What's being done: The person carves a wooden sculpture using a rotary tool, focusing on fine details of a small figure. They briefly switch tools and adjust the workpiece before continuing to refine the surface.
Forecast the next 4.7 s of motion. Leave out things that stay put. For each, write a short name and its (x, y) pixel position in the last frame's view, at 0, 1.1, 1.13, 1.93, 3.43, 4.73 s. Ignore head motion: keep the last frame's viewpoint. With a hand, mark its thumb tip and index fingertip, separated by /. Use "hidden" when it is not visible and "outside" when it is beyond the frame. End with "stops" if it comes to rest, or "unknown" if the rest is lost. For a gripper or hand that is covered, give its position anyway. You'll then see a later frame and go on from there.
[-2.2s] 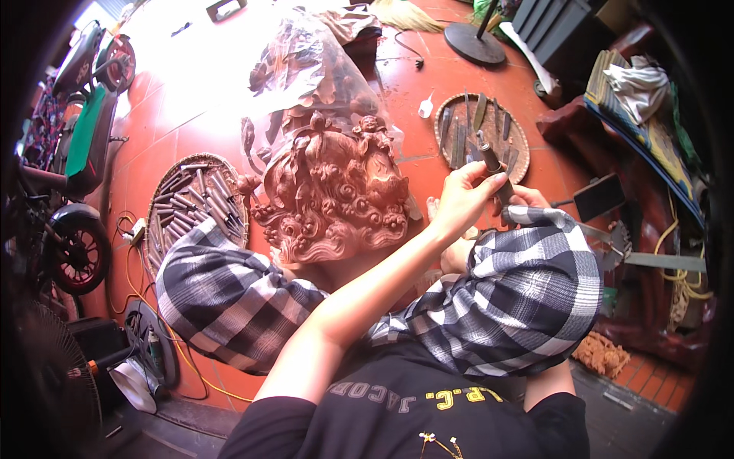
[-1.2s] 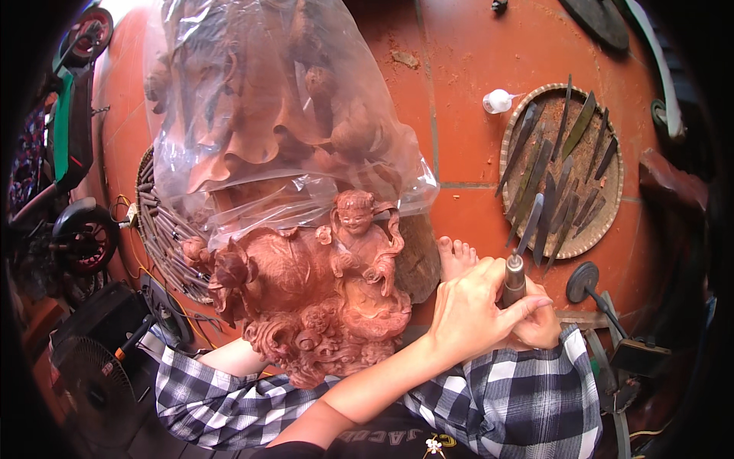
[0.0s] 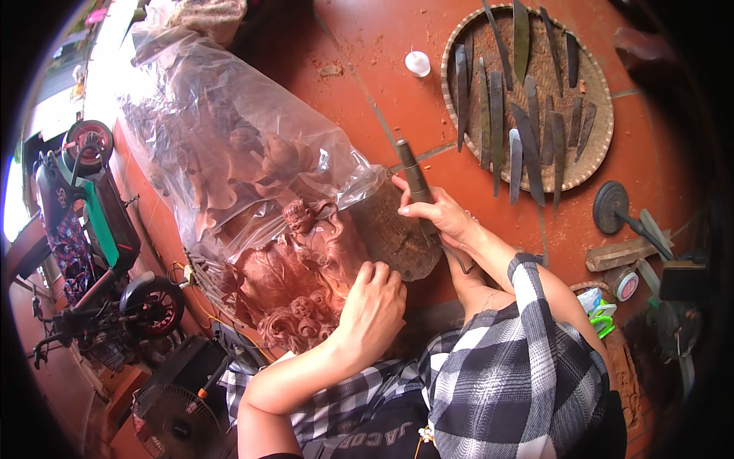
dark green rotary tool: (417, 187) (477, 207) (476, 206) (451, 240) (465, 278) (448, 276)
black phone on a round-based stand: (671, 266) (671, 266) (671, 266) (671, 266) (657, 278) hidden
small metal carving bit: (398, 134) (469, 145) (468, 144) (421, 209) (448, 268) (423, 269)
left hand: (398, 318)/(390, 290) (417, 251)/(397, 234) (422, 232)/(404, 210) (501, 244)/(473, 250) (494, 276)/(478, 274) (479, 270)/(457, 274)
right hand: (402, 212)/(401, 208) (456, 231)/(459, 231) (455, 232)/(459, 233) (459, 282)/(439, 255) (638, 231)/(640, 228) outside/(606, 1)

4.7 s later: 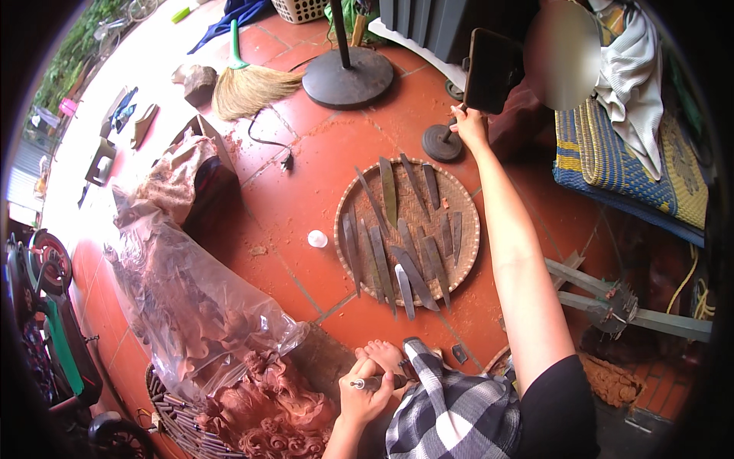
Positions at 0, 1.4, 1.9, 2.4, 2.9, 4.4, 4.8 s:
dark green rotary tool: (369, 383) (430, 359) (425, 363) (424, 362) (427, 366) (427, 371) (428, 348)
black phone on a round-based stand: (482, 90) (479, 105) stops
small metal carving bit: hidden hidden hidden hidden hidden (464, 383) (431, 326)
left hand: (390, 372)/(376, 380) (457, 370)/(436, 361) (435, 379)/(420, 360) (435, 376)/(421, 361) (440, 378)/(422, 365) (436, 387)/(424, 370) (445, 356)/(430, 347)
right hand: (451, 106)/(454, 111) (473, 384)/(470, 377) (610, 298)/(617, 290) (616, 304)/(632, 287) (612, 296)/(620, 288) (471, 379)/(472, 375) (461, 362)/(465, 329)

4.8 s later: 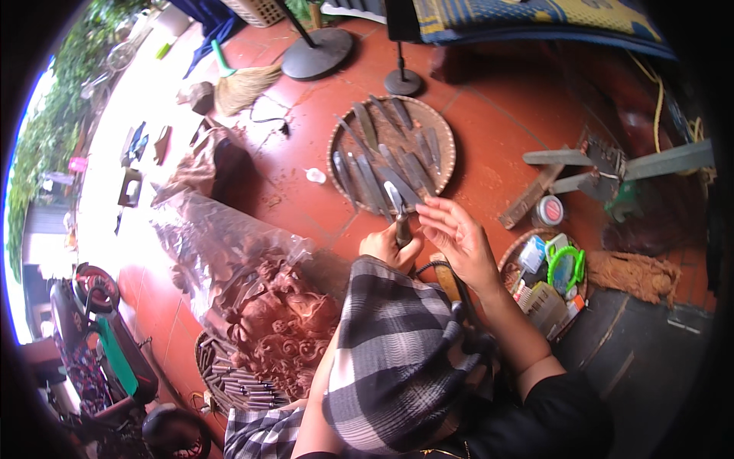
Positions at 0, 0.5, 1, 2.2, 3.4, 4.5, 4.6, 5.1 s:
dark green rotary tool: (404, 233) (390, 233) (388, 242) (347, 248) (376, 227) (306, 225) (307, 225) (301, 229)
small metal carving bit: (400, 210) (373, 207) (342, 204) (280, 221) (303, 217) (286, 267) (287, 269) (291, 272)
left hand: (420, 236)/(409, 234) (345, 197)/(365, 191) (341, 202)/(352, 190) (292, 220)/(311, 213) (304, 221)/(334, 203) (290, 250)/(320, 236) (298, 248)/(322, 235) (292, 248)/(312, 235)
right hand: (427, 229)/(426, 201) (406, 239)/(391, 252) (402, 245)/(390, 266) (522, 337)/(541, 291) (531, 248)/(548, 217) (298, 259)/(286, 248) (298, 260)/(287, 250) (293, 266)/(293, 251)

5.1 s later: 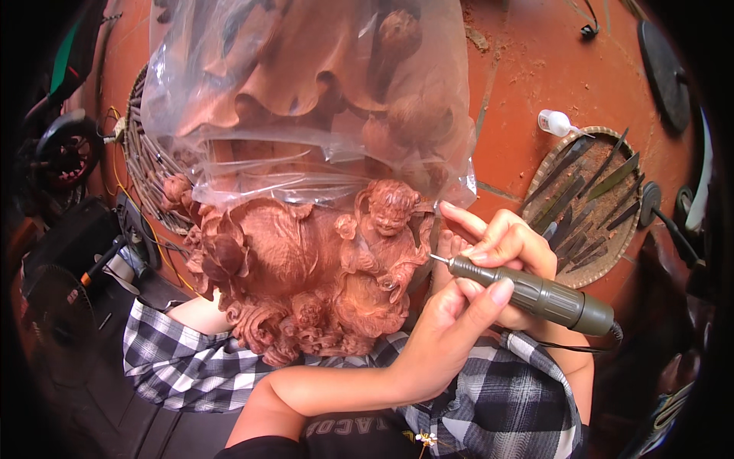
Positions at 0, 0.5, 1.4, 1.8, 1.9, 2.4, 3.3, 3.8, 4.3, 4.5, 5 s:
dark green rotary tool: (537, 296) (542, 289) (533, 277) (537, 281) (537, 281) (536, 277) (536, 282) (534, 287) (534, 285) (529, 285) (530, 293)
small metal carving bit: (437, 258) (439, 250) (428, 236) (433, 242) (434, 244) (431, 238) (432, 243) (433, 245) (434, 243) (428, 239) (432, 246)
left hand: (495, 277)/(516, 273) (498, 276)/(510, 253) (479, 259)/(501, 234) (484, 262)/(503, 239) (483, 264)/(501, 242) (484, 262)/(502, 237) (482, 258)/(506, 253) (484, 264)/(503, 255) (483, 262)/(510, 262) (480, 263)/(497, 243) (482, 266)/(503, 261)
right hand: (458, 277)/(485, 266) (460, 264)/(481, 254) (446, 258)/(470, 242) (449, 259)/(477, 247) (452, 258)/(479, 247) (448, 258)/(474, 244) (448, 263)/(476, 245) (451, 262)/(475, 248) (452, 261)/(474, 245) (444, 267)/(468, 244) (448, 261)/(472, 248)

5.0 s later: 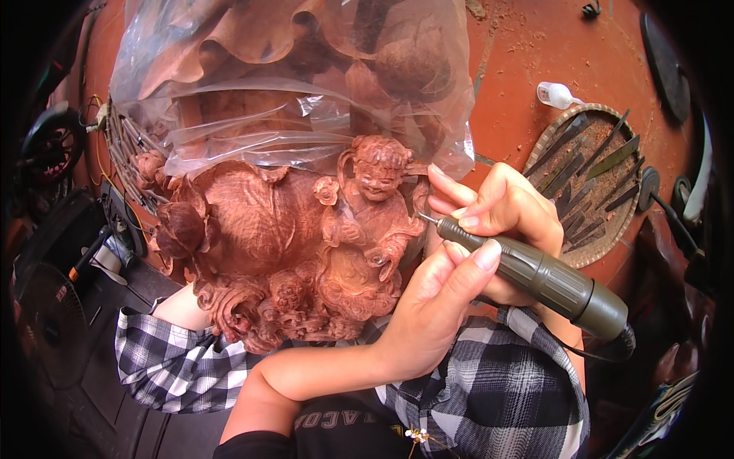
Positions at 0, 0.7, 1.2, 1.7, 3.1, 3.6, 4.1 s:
dark green rotary tool: (537, 274) (537, 286) (537, 290) (533, 291) (532, 301) (543, 293) (535, 294)
small metal carving bit: (427, 218) (431, 229) (427, 236) (421, 236) (417, 243) (429, 238) (420, 239)
left hand: (484, 242)/(505, 237) (487, 263)/(502, 248) (498, 267)/(514, 252) (487, 272)/(497, 246) (477, 281)/(484, 244) unknown
right hand: (446, 236)/(473, 222) (445, 253)/(475, 233) (445, 268)/(476, 242) (441, 268)/(469, 245) (438, 261)/(449, 246) (448, 258)/(461, 239) (438, 253)/(452, 240)

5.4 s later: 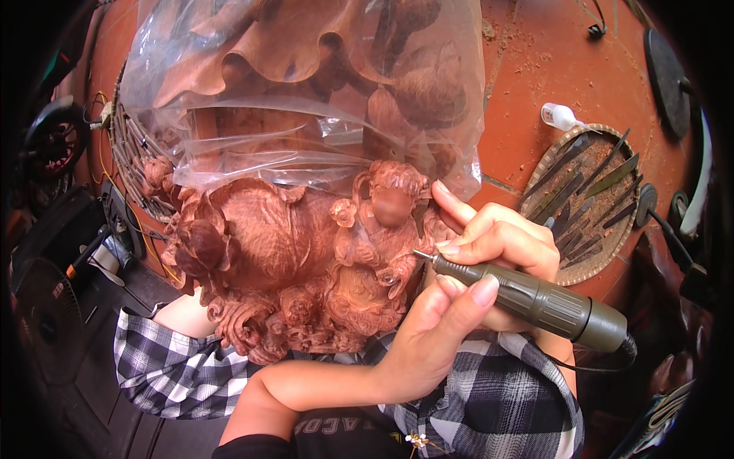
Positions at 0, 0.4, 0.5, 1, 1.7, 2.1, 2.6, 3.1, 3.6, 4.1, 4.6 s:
dark green rotary tool: (534, 301) (543, 299) (547, 301) (533, 295) (543, 292) (542, 287) (539, 296) (542, 288) (541, 289) (536, 293) (547, 286)
small metal carving bit: (422, 255) (436, 257) (439, 258) (421, 257) (435, 255) (436, 246) (432, 258) (437, 246) (437, 245) (429, 257) (440, 247)
right hand: (441, 276)/(454, 258) (452, 281)/(466, 259) (453, 281)/(465, 260) (441, 280)/(450, 257) (452, 275)/(466, 253) (452, 266)/(467, 249) (449, 281)/(463, 259) (453, 264)/(467, 248) (450, 264)/(469, 248) (446, 279)/(460, 258) (451, 268)/(469, 249)

